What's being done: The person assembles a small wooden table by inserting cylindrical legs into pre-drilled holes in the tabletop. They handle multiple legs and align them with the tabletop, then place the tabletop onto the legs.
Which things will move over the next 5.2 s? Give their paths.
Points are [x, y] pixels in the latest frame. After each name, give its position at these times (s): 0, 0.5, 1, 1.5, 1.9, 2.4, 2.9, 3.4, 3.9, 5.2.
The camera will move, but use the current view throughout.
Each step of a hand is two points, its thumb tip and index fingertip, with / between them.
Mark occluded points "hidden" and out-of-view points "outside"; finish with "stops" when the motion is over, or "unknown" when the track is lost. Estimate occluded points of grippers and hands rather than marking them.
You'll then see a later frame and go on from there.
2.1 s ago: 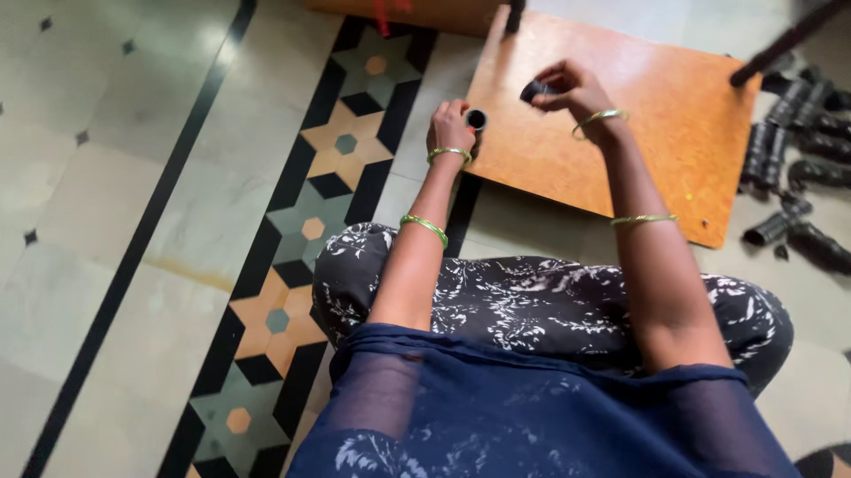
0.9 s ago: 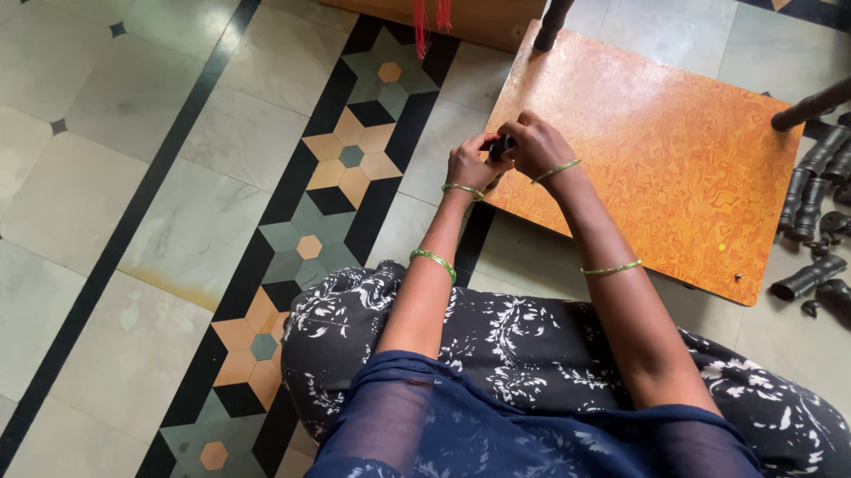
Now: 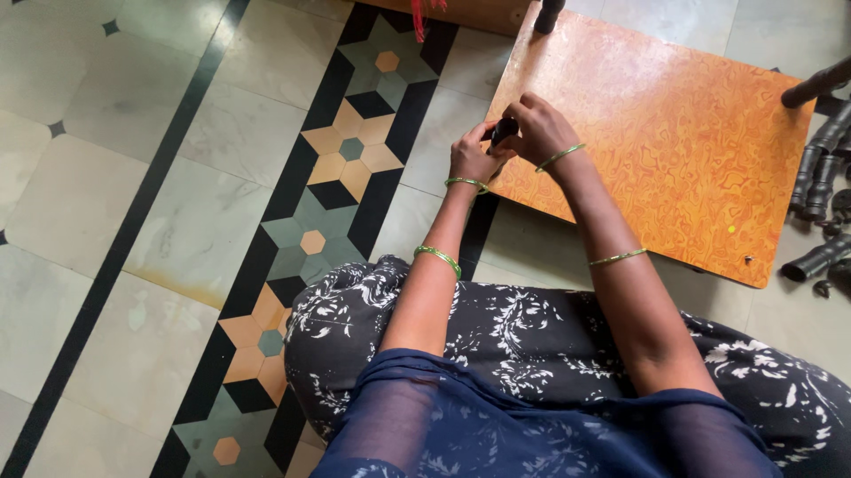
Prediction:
left hand: [513, 153]/[497, 123] [519, 152]/[497, 126] [520, 144]/[498, 121] [510, 142]/[510, 116] [513, 143]/[507, 117] [516, 142]/[506, 106] [495, 142]/[481, 104] [472, 150]/[473, 116] [475, 144]/[474, 116] [495, 149]/[489, 127]
right hand: [506, 143]/[509, 118] [511, 140]/[501, 125] [534, 132]/[520, 108] [551, 130]/[556, 104] [547, 128]/[553, 103] [546, 130]/[550, 106] [539, 132]/[534, 107] [512, 145]/[499, 121] [499, 149]/[504, 110] [506, 134]/[501, 119]

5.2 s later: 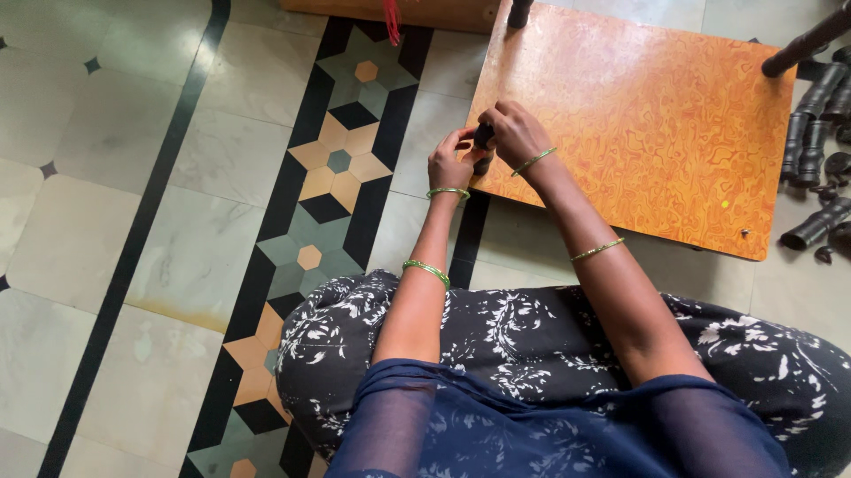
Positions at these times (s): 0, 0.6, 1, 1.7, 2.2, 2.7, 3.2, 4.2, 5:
short black connector cap: [484, 133] [478, 136] [480, 140] [476, 142] [477, 143] [478, 148] stops
black ribbed leg segment: [815, 223] [815, 223] [815, 223] [815, 223] [815, 223] [815, 223] [815, 223] [815, 223] [837, 229]
left hand: [482, 151]/[474, 130] [497, 145]/[473, 127] [490, 146]/[477, 132] [484, 148]/[471, 131] [490, 149]/[471, 139] [514, 156]/[495, 125] [662, 210]/[665, 186] [663, 247]/[692, 195] [680, 255]/[703, 196]
right hand: [492, 135]/[485, 121] [544, 120]/[553, 112] [549, 126]/[556, 121] [597, 152]/[599, 154] [617, 168]/[620, 168] [637, 181]/[640, 179] [754, 246]/[752, 244] [784, 255]/[831, 238] [828, 242]/[822, 239]

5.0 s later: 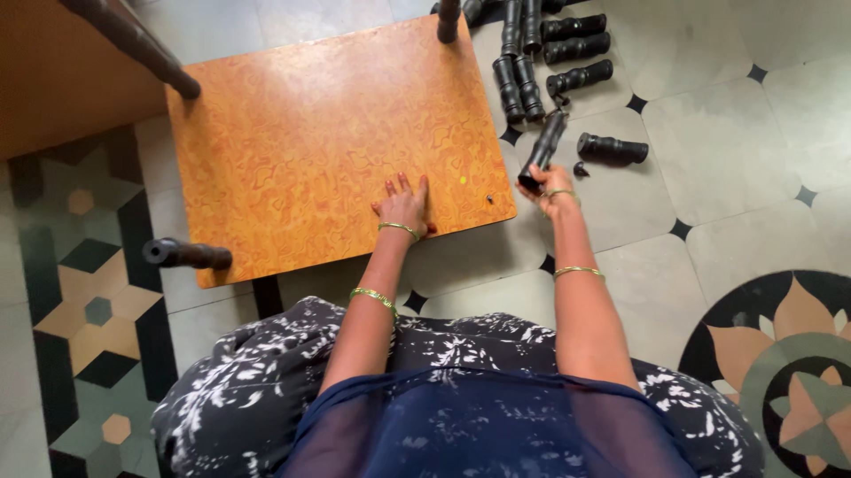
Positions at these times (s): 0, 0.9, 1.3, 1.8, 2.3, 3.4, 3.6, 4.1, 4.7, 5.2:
black ribbed leg segment: [544, 149] [396, 163] [357, 192] [318, 188] [322, 188] [333, 197] stops
left hand: [432, 233]/[423, 176] [379, 241]/[363, 218] [353, 243]/[329, 217] [328, 247]/[308, 223] [338, 244]/[322, 224] [462, 214]/[452, 187] [463, 195]/[451, 163] [475, 175]/[438, 114] stops
right hand: [530, 167]/[530, 164] [406, 199]/[413, 187] [352, 202]/[352, 173] [319, 188]/[308, 163] [335, 202]/[325, 157] [510, 191]/[526, 174] [521, 183]/[534, 169] [514, 134]/[525, 115] [517, 85]/[528, 79] [527, 72]/[532, 72]

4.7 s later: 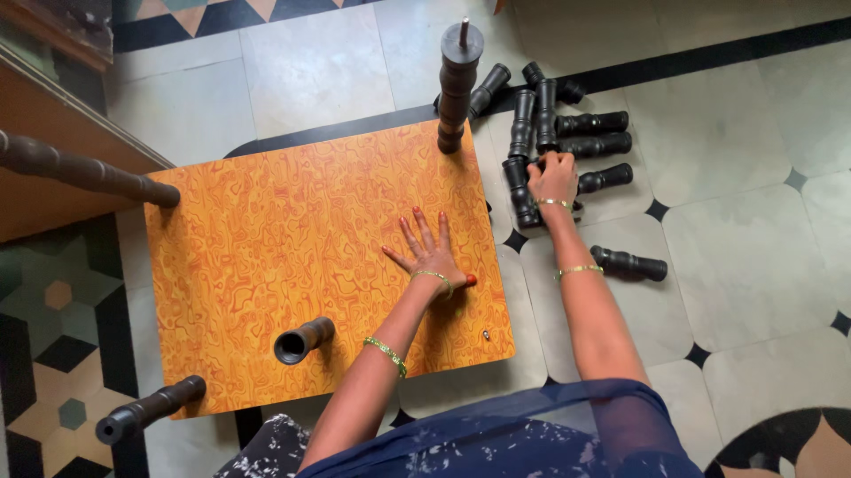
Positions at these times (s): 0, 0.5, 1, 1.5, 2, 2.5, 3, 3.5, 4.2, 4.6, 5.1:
black leg segment with metal bolt: [547, 114] [546, 112] [565, 139] [466, 290] [366, 355] [242, 391] [310, 369] [363, 354] [402, 341] [423, 336] [421, 341]
small black plastic cap: hidden hidden hidden hidden hidden hidden outside [489, 416] [521, 340] [533, 267] [552, 179]
left hand: [477, 284]/[439, 212] [479, 282]/[440, 210] [484, 286]/[444, 212] [471, 303]/[422, 261] [386, 365]/[348, 345] [272, 409]/[225, 395] [318, 397]/[291, 376] [369, 377]/[346, 357] [410, 368]/[395, 350] [430, 364]/[413, 346] [427, 371]/[410, 348]
right hand: [530, 167]/[543, 160] [542, 151]/[547, 151] [597, 156]/[599, 154] [535, 264]/[532, 263] [389, 377]/[378, 347] [221, 438]/[226, 381] [345, 423]/[337, 383] [459, 393]/[472, 357] [527, 347]/[527, 349] [536, 333]/[548, 321] [501, 309]/[505, 296]

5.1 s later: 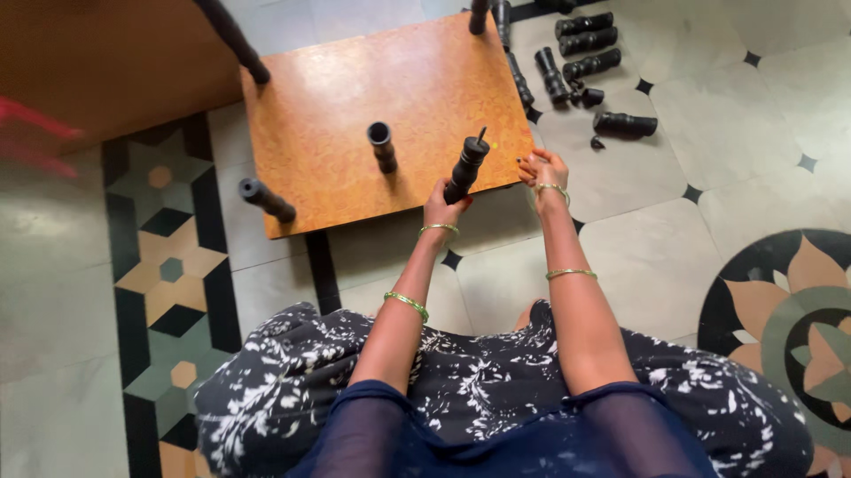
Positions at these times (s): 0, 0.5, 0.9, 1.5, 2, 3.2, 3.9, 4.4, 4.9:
black leg segment with metal bolt: [465, 170] [408, 140] [328, 133] [222, 145] [210, 149] [212, 154] [227, 161] stops
left hand: [470, 197]/[456, 182] [416, 174]/[399, 155] [351, 166]/[321, 145] [257, 177]/[222, 170] [248, 172]/[214, 163] [256, 178]/[220, 166] [271, 190]/[231, 168] [267, 189]/[233, 172] [264, 186]/[233, 172]
right hand: [532, 155]/[535, 149] [420, 172]/[415, 144] [314, 140]/[324, 116] [199, 151]/[204, 125] [192, 167]/[181, 131] [187, 161]/[170, 123] [207, 162]/[194, 128] [203, 164]/[172, 135] [206, 164]/[175, 135]

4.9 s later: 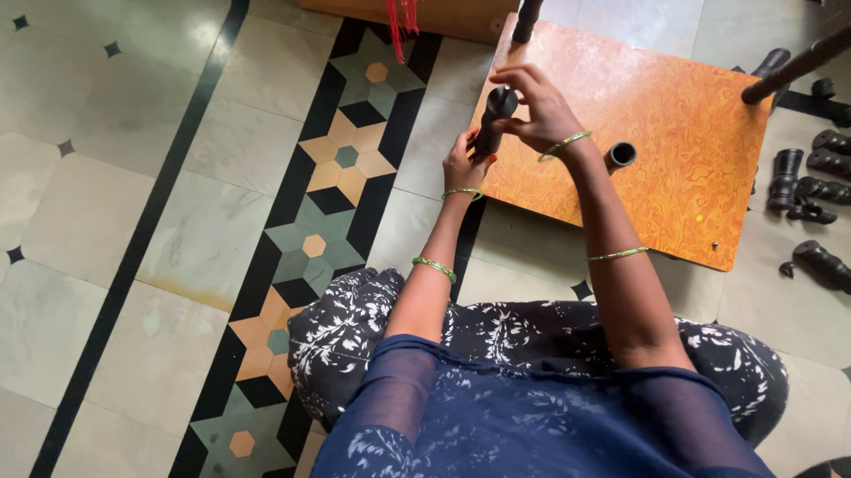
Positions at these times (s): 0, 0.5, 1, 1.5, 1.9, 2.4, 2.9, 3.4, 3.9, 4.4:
left hand: [493, 156]/[476, 129] [495, 154]/[475, 127] [510, 140]/[477, 114] [534, 122]/[501, 106] [530, 119]/[502, 110] [530, 118]/[508, 115] [525, 114]/[503, 110] [527, 116]/[504, 112] [514, 119]/[498, 115] [507, 121]/[493, 107]
right hand: [496, 124]/[494, 86] [493, 125]/[510, 83] [524, 99]/[540, 78] [545, 101]/[549, 98] [547, 110]/[550, 109] [551, 119]/[554, 119] [556, 120]/[558, 120] stops

